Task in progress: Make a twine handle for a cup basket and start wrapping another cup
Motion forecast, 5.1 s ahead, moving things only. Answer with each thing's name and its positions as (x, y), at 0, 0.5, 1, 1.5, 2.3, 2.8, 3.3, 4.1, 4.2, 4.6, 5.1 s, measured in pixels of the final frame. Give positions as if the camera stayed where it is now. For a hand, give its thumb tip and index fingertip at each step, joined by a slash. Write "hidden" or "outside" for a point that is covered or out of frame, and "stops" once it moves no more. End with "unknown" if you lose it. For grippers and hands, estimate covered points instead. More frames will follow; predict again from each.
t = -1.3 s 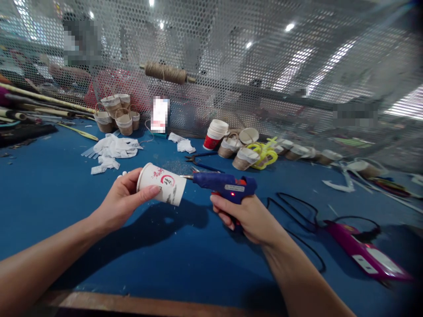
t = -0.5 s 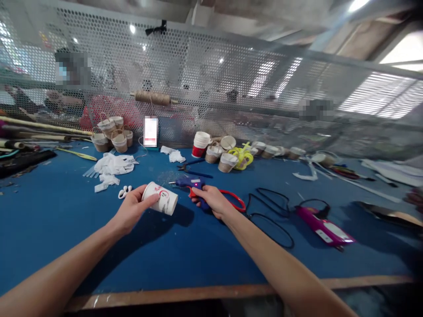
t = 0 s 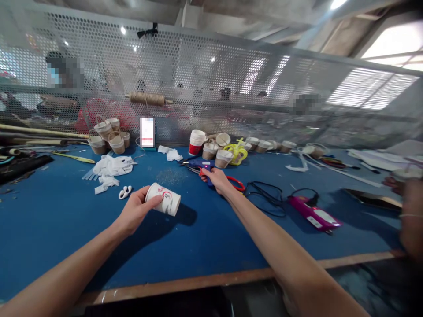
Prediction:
blue hot glue gun: (204, 168) (198, 182) (198, 172) (194, 181) (194, 181) (194, 181) (192, 180) (206, 174) stops
scissors with red and yellow handles: (229, 182) (229, 182) (229, 182) (220, 182) (225, 169) (204, 216) (204, 220) (201, 219) (201, 219) (217, 203) hidden
left hand: (163, 195)/(163, 193) (163, 196)/(164, 194) (165, 199)/(165, 198) (166, 201)/(166, 200) (165, 200)/(166, 198) (161, 197)/(162, 192) (162, 197)/(162, 194) (162, 197)/(162, 193) (162, 198)/(162, 195) (166, 199)/(166, 199) (161, 186)/(161, 192)
right hand: (199, 170)/(199, 169) (196, 181)/(200, 191) (197, 176)/(202, 184) (215, 182)/(217, 178) (223, 174)/(227, 158) (204, 222)/(202, 208) (197, 189)/(202, 187) (193, 215)/(198, 208) (196, 215)/(196, 211) (211, 198)/(208, 196) (139, 165)/(138, 160)

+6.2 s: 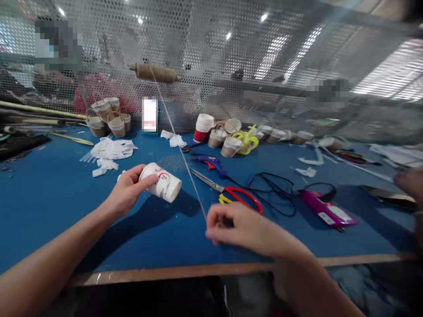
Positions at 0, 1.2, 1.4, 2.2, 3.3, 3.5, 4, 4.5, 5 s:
white printed paper cup: (161, 182) (165, 196) stops
strand of jute twine: (180, 150) (163, 164) (164, 166) stops
left hand: (159, 175)/(159, 173) (167, 188)/(168, 181) (166, 190)/(169, 183) (167, 202)/(170, 191) (166, 208)/(171, 191) stops
right hand: (209, 232)/(214, 236) (184, 195)/(183, 200) (185, 195)/(184, 200) (180, 204)/(178, 207) (185, 206)/(177, 211) stops

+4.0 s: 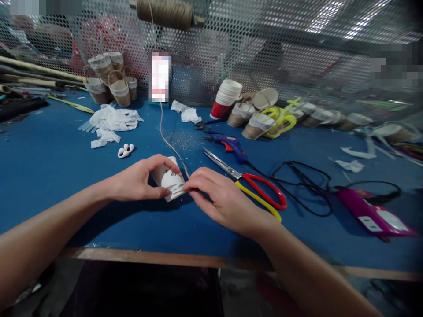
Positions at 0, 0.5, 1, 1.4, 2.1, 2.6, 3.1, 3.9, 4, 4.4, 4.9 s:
white printed paper cup: (169, 179) (169, 179) (169, 179) (169, 179) (170, 180) (170, 179) (171, 173) (171, 167) (172, 168) (173, 165) (175, 172)
strand of jute twine: (168, 144) (168, 144) (167, 143) (168, 143) (170, 144) (171, 144) (168, 136) (169, 123) (167, 123) (169, 124) (173, 126)
left hand: (169, 191)/(178, 172) (169, 192)/(179, 173) (169, 191)/(178, 172) (171, 191)/(179, 172) (175, 194)/(179, 168) (176, 194)/(179, 166) (178, 188)/(175, 154) (179, 184)/(170, 144) (179, 185)/(169, 144) (181, 183)/(167, 140) (179, 192)/(172, 145)
right hand: (193, 190)/(183, 193) (193, 190)/(183, 194) (192, 189)/(183, 194) (190, 191)/(182, 195) (194, 188)/(188, 190) (193, 186)/(188, 190) (197, 184)/(190, 181) (197, 175)/(194, 175) (198, 173)/(195, 174) (199, 171)/(196, 173) (204, 173)/(198, 173)

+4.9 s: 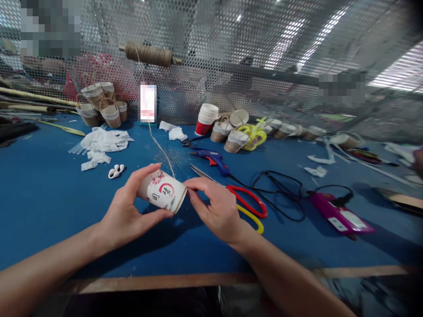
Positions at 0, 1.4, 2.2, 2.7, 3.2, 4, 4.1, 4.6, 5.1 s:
white printed paper cup: (163, 190) (157, 185) (158, 195) (158, 204) (157, 203) (154, 189) (153, 189) (153, 188) (150, 186)
strand of jute twine: (159, 148) (154, 149) (154, 147) (154, 150) (154, 149) (150, 149) (150, 150) (149, 148) (147, 148)
left hand: (168, 209)/(159, 166) (169, 196)/(155, 165) (161, 207)/(169, 173) (162, 224)/(173, 190) (162, 223)/(174, 191) (160, 203)/(164, 175) (159, 201)/(162, 175) (160, 199)/(162, 173) (161, 196)/(160, 170)
right hand: (189, 190)/(184, 190) (171, 196)/(171, 180) (173, 204)/(171, 183) (173, 217)/(174, 174) (173, 216)/(174, 173) (204, 176)/(200, 183) (218, 179)/(214, 180) (225, 180)/(227, 180) (216, 160)/(217, 153)

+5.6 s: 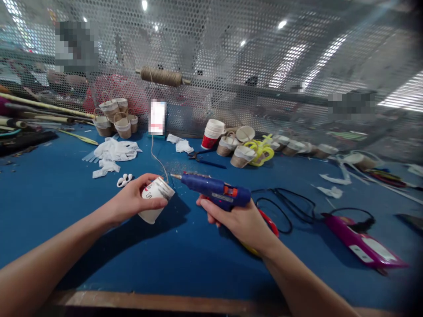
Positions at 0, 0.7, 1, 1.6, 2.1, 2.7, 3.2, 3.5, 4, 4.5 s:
blue hot glue gun: (215, 190) (208, 201) (207, 201) stops
right hand: (201, 201)/(200, 201) (203, 210)/(203, 207) (204, 211)/(204, 206) (203, 211)/(205, 209) (200, 209)/(206, 211) (200, 209)/(207, 212) (201, 209)/(207, 210) (201, 209)/(208, 212) (201, 209)/(210, 214) (200, 210)/(204, 210)

